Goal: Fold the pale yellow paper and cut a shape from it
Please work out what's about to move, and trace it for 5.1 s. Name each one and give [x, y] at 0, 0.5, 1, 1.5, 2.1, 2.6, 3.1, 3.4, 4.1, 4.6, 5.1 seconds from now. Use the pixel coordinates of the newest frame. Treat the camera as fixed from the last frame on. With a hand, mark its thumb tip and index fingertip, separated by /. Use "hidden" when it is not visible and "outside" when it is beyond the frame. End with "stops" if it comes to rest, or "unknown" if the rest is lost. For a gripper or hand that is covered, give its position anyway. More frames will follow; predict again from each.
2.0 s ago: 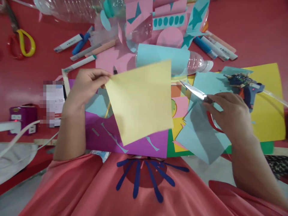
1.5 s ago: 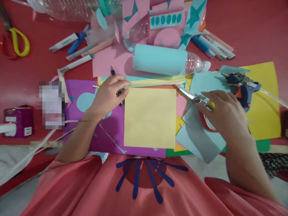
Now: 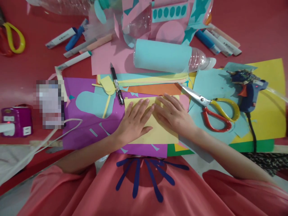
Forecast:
left hand: [151, 126]/[154, 107] [151, 127]/[151, 106] [151, 126]/[150, 106] [150, 126]/[150, 106] [151, 126]/[150, 106] [152, 126]/[151, 106] [150, 125]/[150, 107] [150, 123]/[149, 109] [147, 123]/[149, 107] [139, 120]/[140, 107] [133, 119]/[135, 106]
right hand: [158, 113]/[151, 107] [159, 114]/[151, 108] [160, 118]/[151, 108] [160, 120]/[150, 110] [154, 126]/[152, 108] [153, 124]/[152, 108] [158, 114]/[150, 109] [157, 112]/[149, 109] [162, 109]/[156, 105] [170, 110]/[163, 105] [179, 110]/[173, 105]

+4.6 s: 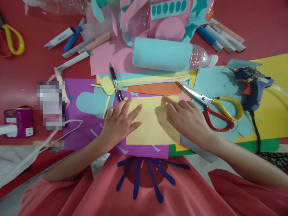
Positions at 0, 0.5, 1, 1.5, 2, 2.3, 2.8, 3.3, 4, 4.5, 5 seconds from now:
pale yellow paper sheet: [153, 121] [152, 120] [152, 120] [151, 119] [151, 120] [151, 120] [151, 120] [151, 94] [152, 48] [142, 49] [134, 44]
scissors with red and yellow handles and shiny blades: [208, 101] [208, 101] [208, 101] [208, 101] [208, 101] [208, 101] [208, 101] [208, 101] [208, 102] [206, 126] [187, 128]
left hand: [139, 120]/[140, 106] [133, 119]/[135, 106] [132, 119]/[136, 106] [137, 114]/[136, 105] [147, 107]/[150, 98] [147, 106]/[149, 98] [140, 100]/[146, 97] unknown
right hand: [171, 109]/[164, 104] [180, 110]/[174, 104] [174, 110]/[174, 103] [169, 107]/[171, 99] [172, 97]/[171, 101] [164, 106]/[166, 97] [172, 104]/[170, 99] [214, 110]/[214, 98] [213, 112]/[209, 99] [205, 139]/[197, 128] [192, 142]/[185, 136]

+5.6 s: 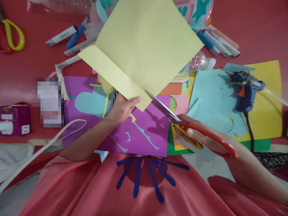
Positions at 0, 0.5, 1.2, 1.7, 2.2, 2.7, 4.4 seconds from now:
pale yellow paper sheet: [143, 48] [141, 50] [142, 50] [143, 50] [153, 60] [151, 59] [159, 70]
scissors with red and yellow handles and shiny blades: [179, 122] [178, 122] [176, 124] [177, 125] [175, 125] [173, 124] [171, 123]
left hand: [145, 98]/[139, 83] [144, 101]/[137, 90] [137, 95]/[131, 73] [136, 92]/[137, 87] [144, 101]/[144, 97] [143, 101]/[142, 98] [145, 98]/[142, 99]
right hand: [184, 131]/[180, 132] [182, 133]/[174, 131] [178, 135]/[169, 129] [187, 142]/[174, 132] [191, 142]/[176, 137] [184, 138]/[168, 130] [181, 140]/[169, 132]

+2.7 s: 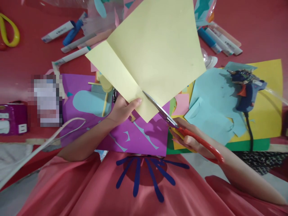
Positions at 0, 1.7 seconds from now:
pale yellow paper sheet: [151, 57] [159, 68]

